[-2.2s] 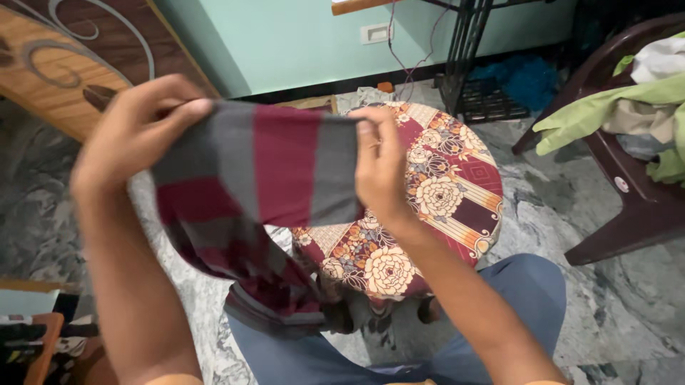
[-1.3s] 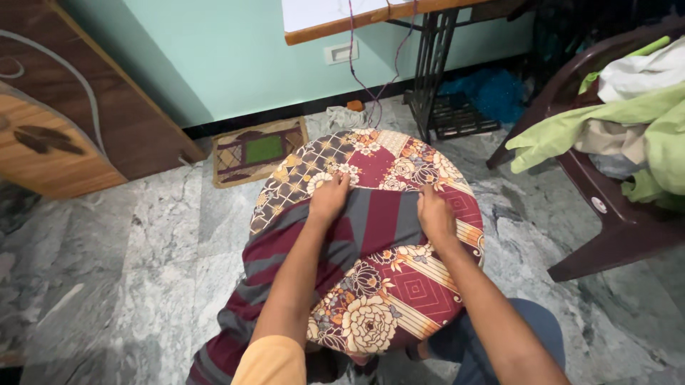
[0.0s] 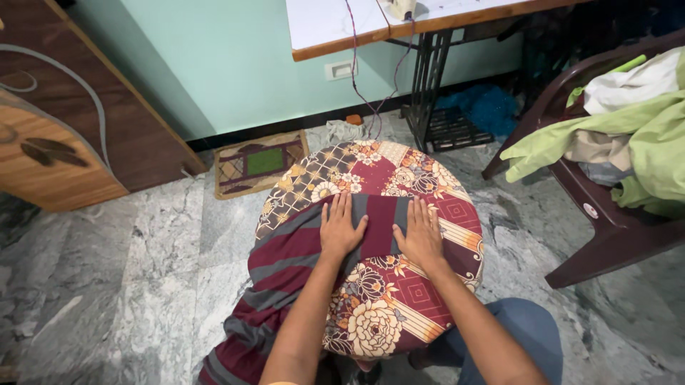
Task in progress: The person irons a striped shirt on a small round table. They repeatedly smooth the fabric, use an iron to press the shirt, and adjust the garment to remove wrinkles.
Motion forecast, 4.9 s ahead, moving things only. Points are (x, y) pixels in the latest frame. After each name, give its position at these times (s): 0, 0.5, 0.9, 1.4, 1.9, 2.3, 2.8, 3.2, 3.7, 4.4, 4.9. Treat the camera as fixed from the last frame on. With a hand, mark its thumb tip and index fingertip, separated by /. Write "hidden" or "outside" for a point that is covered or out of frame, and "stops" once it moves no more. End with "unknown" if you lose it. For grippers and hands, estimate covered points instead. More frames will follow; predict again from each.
cream electric iron: (399, 7) (399, 7) (399, 7) (399, 7) (399, 7) (399, 7) outside outside (405, 117) (397, 228) (369, 248)
left hand: (365, 215)/(346, 191) (374, 223)/(360, 198) (373, 224)/(354, 197) (374, 220)/(354, 194) (378, 155)/(365, 136) (380, 65)/(370, 48) (372, 65)/(366, 59) (360, 78)/(355, 77) (356, 177)/(349, 170) (359, 228)/(349, 210) (343, 220)/(340, 206)
right hand: (395, 226)/(414, 199) (384, 224)/(403, 196) (380, 228)/(404, 198) (382, 226)/(414, 196) (404, 153)/(420, 129) (404, 19)/(421, 3) outside outside (422, 114)/(429, 110) (403, 192)/(411, 190) (368, 218)/(386, 213)

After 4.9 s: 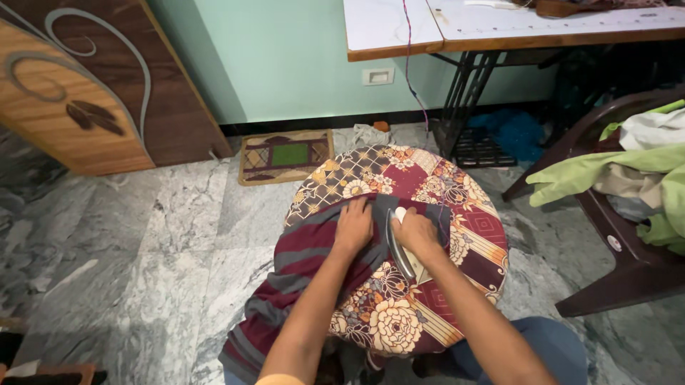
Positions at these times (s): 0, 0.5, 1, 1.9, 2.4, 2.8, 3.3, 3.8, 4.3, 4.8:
maroon and gray striped shirt: (319, 255) (316, 254) (318, 253) (317, 257) (319, 255) (321, 253) (332, 253) (329, 251) (329, 251) (336, 254)
cream electric iron: (407, 246) (392, 229) (396, 233) (392, 227) (397, 230) (425, 229) (450, 228) (454, 243) (451, 228) (472, 240)
left hand: (369, 219)/(368, 205) (367, 217)/(367, 202) (367, 218)/(367, 201) (365, 218)/(367, 201) (365, 218)/(367, 201) (368, 218)/(368, 201) (413, 229)/(405, 203) stops
right hand: (394, 220)/(411, 218) (383, 203)/(401, 199) (384, 209)/(395, 197) (383, 198)/(390, 190) (388, 202)/(395, 194) (420, 202)/(425, 195) (442, 200)/(451, 186) (443, 217)/(454, 209) (442, 201)/(455, 191) (460, 216)/(472, 206)

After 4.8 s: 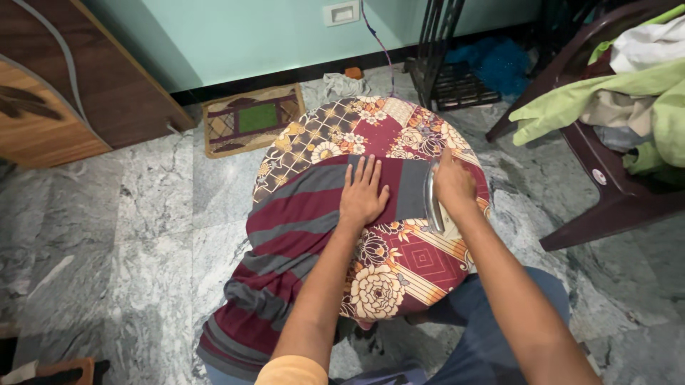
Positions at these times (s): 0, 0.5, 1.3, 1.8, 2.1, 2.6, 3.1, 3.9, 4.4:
cream electric iron: (443, 197) (431, 208) (390, 205) (359, 181) (367, 204) (426, 195) (445, 216) (455, 196) (415, 84)
left hand: (387, 187)/(377, 160) (385, 184)/(375, 158) (320, 162)/(338, 150) (300, 167)/(324, 152) (312, 161)/(331, 150) (379, 182)/(365, 160) (389, 189)/(371, 160) (387, 190)/(374, 163) (352, 137)/(343, 122)
right hand: (434, 168)/(447, 156) (423, 172)/(436, 163) (378, 179)/(387, 164) (349, 156)/(356, 144) (361, 177)/(369, 164) (419, 166)/(431, 155) (435, 185)/(446, 174) (450, 162)/(468, 147) (423, 88)/(438, 70)

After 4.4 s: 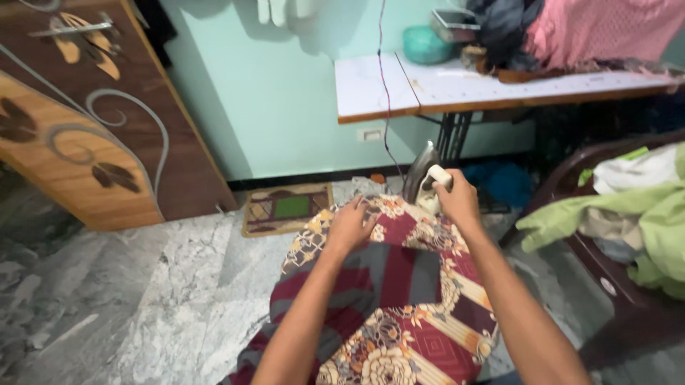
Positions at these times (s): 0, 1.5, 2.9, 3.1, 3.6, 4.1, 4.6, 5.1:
maroon and gray striped shirt: (321, 302) (337, 292) (326, 206) (355, 252) (361, 272) (360, 269) stops
cream electric iron: (426, 180) (417, 91) stops
left hand: (374, 218)/(368, 205) (369, 231)/(364, 228) (345, 225)/(347, 220) (368, 293)/(369, 286) (365, 339)/(369, 324) (395, 325)/(386, 291) (397, 311)/(383, 277) (406, 292)/(394, 265)
right hand: (434, 183)/(446, 172) (421, 208)/(428, 204) (445, 209)/(443, 208) (452, 282)/(453, 280) (443, 335)/(444, 329) (418, 278)/(425, 269) (431, 272)/(433, 266) (435, 276)/(444, 270)

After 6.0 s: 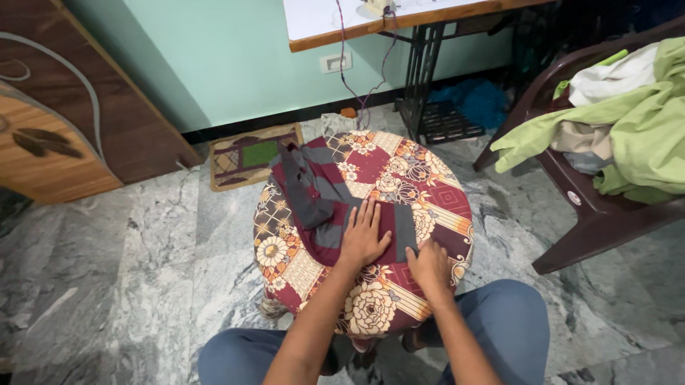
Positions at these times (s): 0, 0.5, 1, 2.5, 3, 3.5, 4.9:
maroon and gray striped shirt: (331, 209) (328, 208) (329, 206) (306, 141) (306, 141) (306, 141) (324, 211)
cream electric iron: (377, 6) (377, 6) (377, 6) outside outside (375, 68) (360, 226)
left hand: (390, 232)/(378, 202) (381, 230)/(375, 203) (377, 231)/(358, 203) (350, 43)/(344, 33) (341, 60)/(339, 55) (337, 110)/(334, 102) (332, 222)/(333, 220)
right hand: (409, 248)/(421, 246) (386, 231)/(398, 210) (385, 235)/(400, 208) outside outside (374, 74)/(387, 71) (360, 189)/(369, 200)

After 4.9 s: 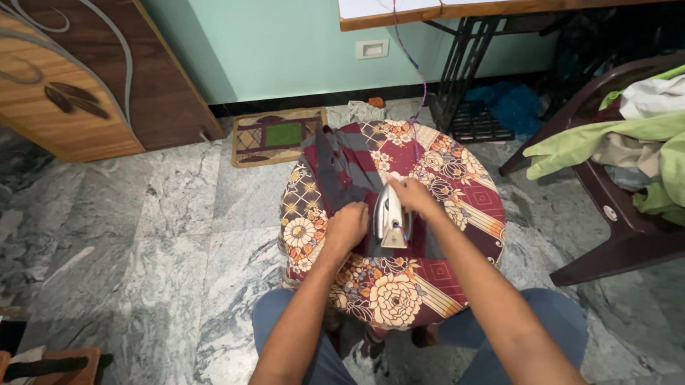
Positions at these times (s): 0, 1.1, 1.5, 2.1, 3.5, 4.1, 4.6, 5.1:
cream electric iron: (392, 217) (392, 218) (394, 235) (388, 223) (381, 243) (412, 228) (438, 230) (439, 218)
left hand: (365, 210)/(365, 209) (361, 220)/(367, 212) (361, 223)/(367, 215) (358, 223)/(362, 216) (360, 213)/(360, 214) (392, 221)/(388, 196) (396, 223)/(387, 196) (404, 218)/(396, 189)
right hand: (392, 180)/(398, 192) (388, 190)/(409, 174) (387, 200)/(408, 184) (388, 189)/(399, 177) (380, 216)/(391, 205) (407, 204)/(416, 190) (436, 202)/(448, 190) (434, 193)/(446, 180)

